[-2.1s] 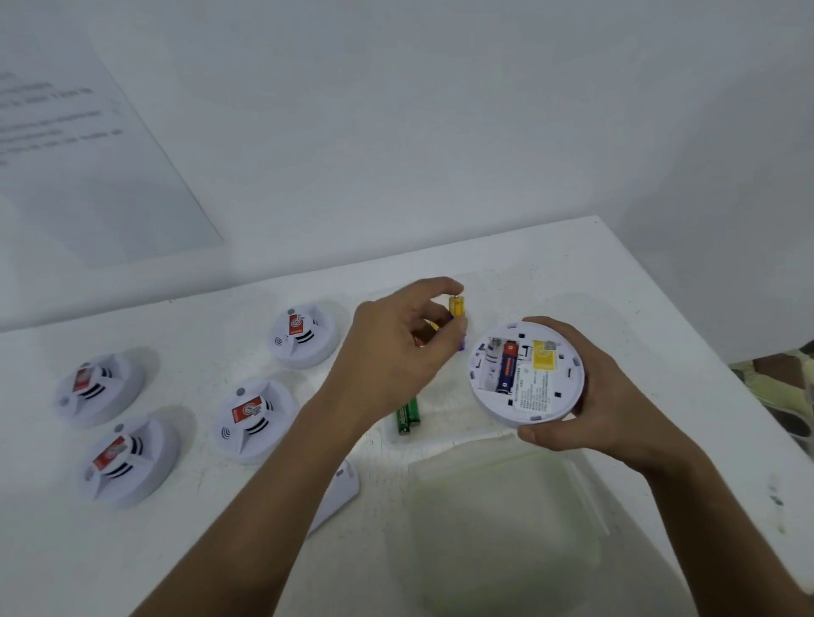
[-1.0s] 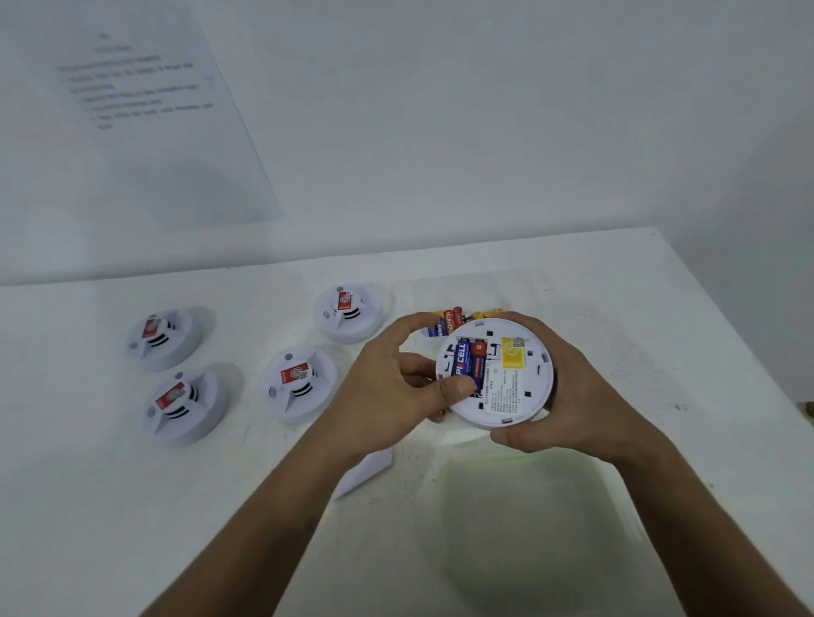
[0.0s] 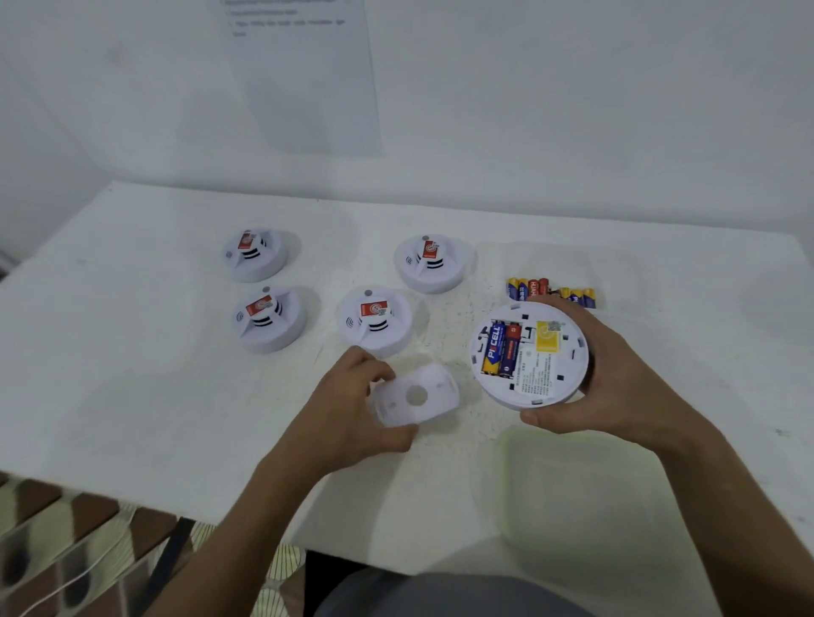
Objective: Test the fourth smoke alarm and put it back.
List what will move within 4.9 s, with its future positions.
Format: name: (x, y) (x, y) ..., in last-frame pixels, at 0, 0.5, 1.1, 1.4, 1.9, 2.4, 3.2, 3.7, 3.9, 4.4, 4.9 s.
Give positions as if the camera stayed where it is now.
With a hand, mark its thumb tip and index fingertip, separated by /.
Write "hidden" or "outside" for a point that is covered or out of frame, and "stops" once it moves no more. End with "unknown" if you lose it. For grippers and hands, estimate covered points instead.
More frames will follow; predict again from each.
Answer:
white round smoke alarm: (529, 355) (526, 353) (529, 350) (530, 352) (532, 356) (525, 345) (497, 340) stops
white plastic battery cover plate: (415, 396) (520, 348) (523, 344) (526, 345) (528, 350) hidden hidden hidden hidden hidden hidden
left hand: (416, 438)/(395, 388) (504, 395)/(508, 319) (496, 383)/(516, 313) (495, 382)/(519, 311) (496, 389)/(521, 312) (501, 348)/(507, 263) (484, 390)/(497, 292) (473, 394)/(488, 304) (478, 391)/(490, 302) (478, 390)/(486, 298) (475, 388)/(481, 295)
right hand: (527, 423)/(518, 309) (517, 417)/(515, 303) (519, 410)/(518, 300) (525, 411)/(520, 302) (535, 421)/(520, 306) (518, 408)/(518, 288) (489, 401)/(498, 292) (484, 401)/(491, 295) (483, 401)/(491, 293) stops

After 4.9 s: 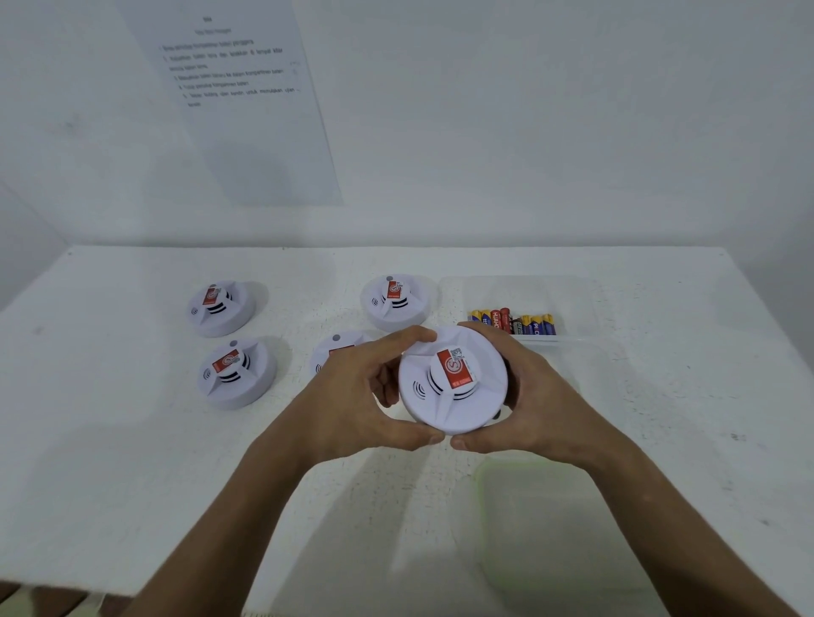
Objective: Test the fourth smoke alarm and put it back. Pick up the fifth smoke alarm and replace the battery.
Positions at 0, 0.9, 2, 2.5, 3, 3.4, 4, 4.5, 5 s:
white round smoke alarm: (453, 379) (452, 377) (374, 351) (331, 335) (309, 297) (305, 291) (306, 300) stops
white round smoke alarm: (396, 302) (396, 302) (396, 302) (396, 302) (396, 302) (396, 302) (396, 302) (397, 297) (407, 288)
left hand: (440, 430)/(438, 337) (441, 424)/(440, 329) (350, 393)/(352, 303) (306, 376)/(312, 296) (291, 329)/(295, 269) (293, 320)/(291, 288) (314, 292)/(306, 244) (379, 324)/(382, 288) (385, 300)/(387, 240)
right hand: (451, 438)/(452, 332) (453, 441)/(450, 330) (367, 412)/(374, 303) (321, 387)/(334, 295) (302, 336)/(312, 268) (302, 326)/(319, 276) (322, 305)/(345, 247) (394, 331)/(415, 283) (399, 329)/(407, 253)

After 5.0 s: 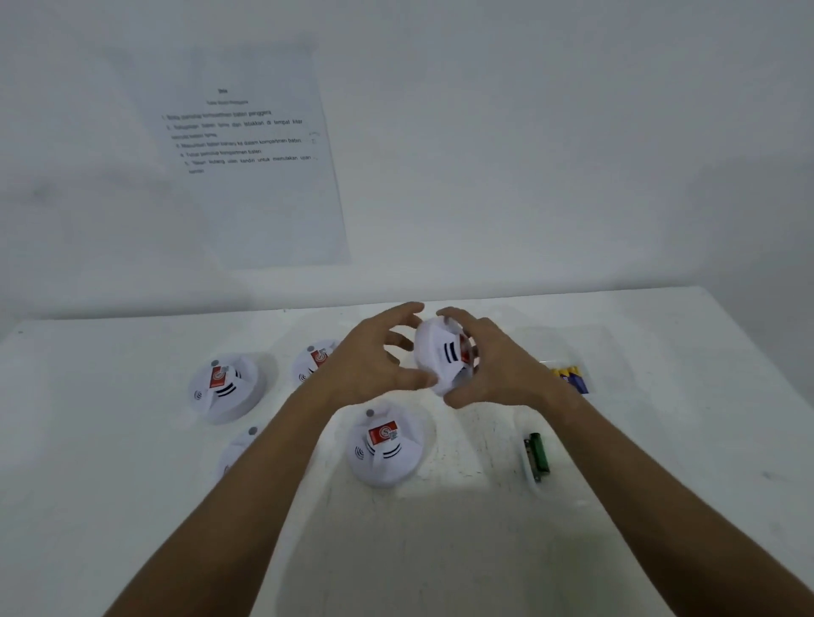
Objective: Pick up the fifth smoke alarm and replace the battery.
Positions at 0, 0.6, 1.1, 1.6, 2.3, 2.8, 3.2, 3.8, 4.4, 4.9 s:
white round smoke alarm: (444, 355) (585, 422) (624, 441) (618, 447) (640, 426) (644, 444) (662, 445) (710, 409) (748, 387) (731, 386)
white plastic battery cover plate: hidden (529, 399) (544, 411) (544, 422) (436, 479) (456, 508) stops
blue and red battery: hidden hidden hidden hidden (597, 425) (595, 443) (612, 442) (669, 410) (608, 370) (627, 380)
red and black battery: hidden hidden hidden hidden (600, 419) (598, 437) (617, 439) (665, 402) (712, 383) (694, 381)
left hand: (433, 374)/(424, 309) (563, 453)/(555, 379) (616, 473)/(577, 407) (620, 494)/(558, 428) (499, 536)/(447, 488) (600, 460)/(586, 415) (622, 465)/(607, 425) (681, 420)/(657, 413) (605, 352)/(593, 347) (632, 345)/(638, 336)
right hand: (445, 400)/(440, 318) (581, 490)/(550, 368) (601, 496)/(578, 390) (607, 501)/(574, 400) (639, 482)/(607, 392) (645, 505)/(593, 396) (657, 499)/(618, 396) (696, 466)/(668, 373) (734, 445)/(717, 355) (716, 443)/(699, 351)

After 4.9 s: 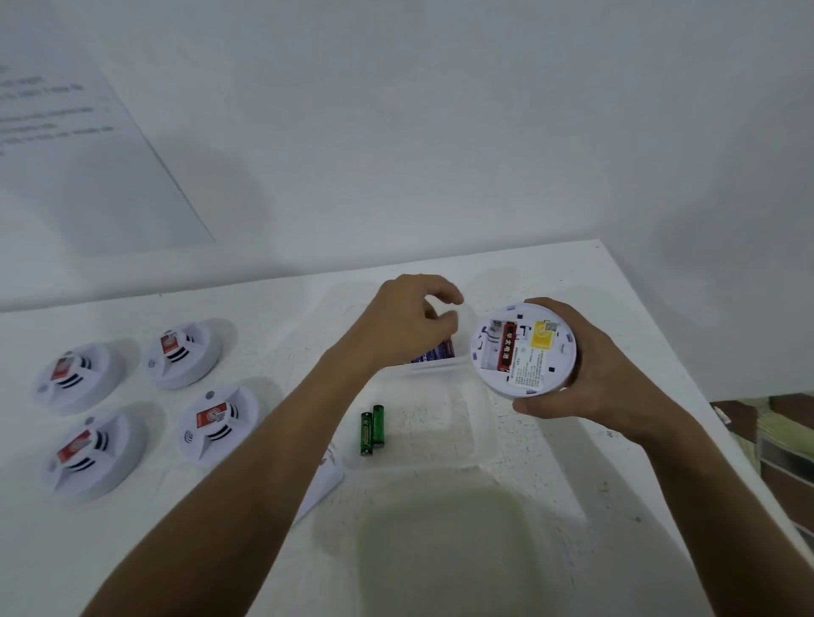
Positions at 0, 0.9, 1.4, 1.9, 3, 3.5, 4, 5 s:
white round smoke alarm: (523, 350) (486, 359) (499, 363) (520, 364) (479, 403) (467, 405) (450, 407) (456, 401)
red and black battery: (506, 346) (471, 353) (480, 363) (449, 343) stops
green battery: (378, 425) (378, 425) (378, 425) (378, 425) (380, 431) (369, 399) (426, 411) (440, 399)
left hand: (454, 311)/(463, 300) (471, 380)/(469, 330) (491, 341)/(470, 335) (439, 324)/(428, 323) (389, 434)/(381, 398) (373, 381)/(369, 378) (419, 387)/(421, 365) (367, 426)/(367, 401)
right hand: (518, 410)/(514, 313) (485, 416)/(474, 315) (493, 414)/(485, 323) (515, 424)/(512, 330) (482, 469)/(464, 358) (471, 471)/(453, 357) (453, 470)/(433, 359) (463, 465)/(442, 361)

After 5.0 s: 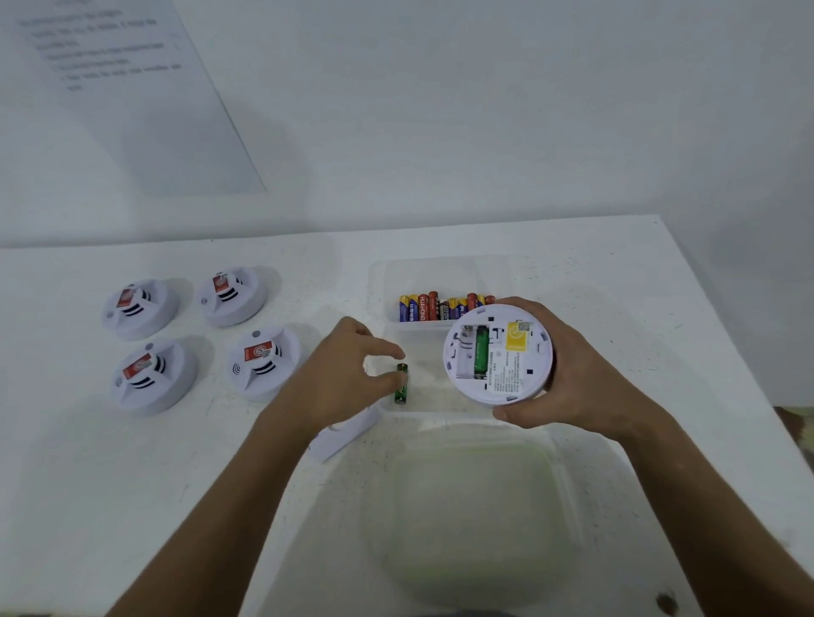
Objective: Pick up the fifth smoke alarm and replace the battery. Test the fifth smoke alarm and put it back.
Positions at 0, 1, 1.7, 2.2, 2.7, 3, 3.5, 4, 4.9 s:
white round smoke alarm: (497, 354) (478, 354) (442, 382) (442, 384) (409, 391) (352, 397) (276, 399) (254, 382) (261, 359)
white plastic battery cover plate: (343, 433) hidden hidden (324, 434) (299, 431) (273, 400) (217, 406) (220, 381) hidden
green battery: (481, 351) (459, 351) (420, 384) (414, 394) (372, 401) hidden hidden hidden hidden
green battery: (401, 383) (425, 339) (402, 380) (402, 389) (363, 397) hidden hidden hidden hidden
left hand: (405, 372)/(406, 351) (427, 340)/(414, 329) (418, 399)/(381, 328) (346, 435)/(315, 386) (318, 469)/(288, 428) (286, 450)/(282, 373) (236, 443)/(250, 358) (218, 424)/(245, 349) (219, 422)/(224, 315)
right hand: (498, 416)/(487, 314) (476, 417)/(466, 310) (449, 447)/(428, 335) (443, 455)/(426, 337) (410, 467)/(395, 347) (354, 467)/(335, 351) (274, 465)/(266, 350) (258, 443)/(239, 338) (259, 419)/(262, 312)

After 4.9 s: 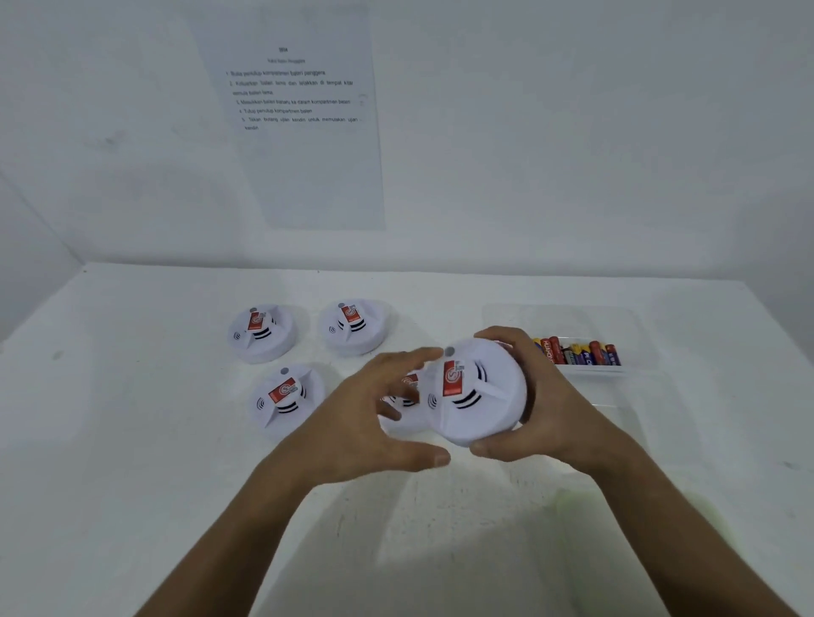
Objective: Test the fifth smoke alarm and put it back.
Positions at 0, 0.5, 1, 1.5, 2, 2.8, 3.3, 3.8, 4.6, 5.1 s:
white round smoke alarm: (472, 391) (453, 395) (450, 392) (449, 390) (452, 385) (458, 385) (458, 384) (457, 385) (455, 386) (451, 373)
left hand: (448, 451)/(445, 347) (438, 446)/(442, 351) (435, 436)/(448, 342) (430, 436)/(445, 347) (440, 428)/(451, 332) (450, 432)/(454, 339) (450, 426)/(458, 339) (449, 425)/(455, 339) (447, 427)/(451, 343) (442, 417)/(447, 337)
right hand: (474, 450)/(470, 346) (461, 455)/(459, 345) (455, 447)/(458, 342) (454, 441)/(456, 341) (454, 439)/(460, 336) (461, 443)/(462, 340) (459, 439)/(462, 340) (460, 440)/(462, 341) (458, 442)/(461, 344) (453, 427)/(460, 332)

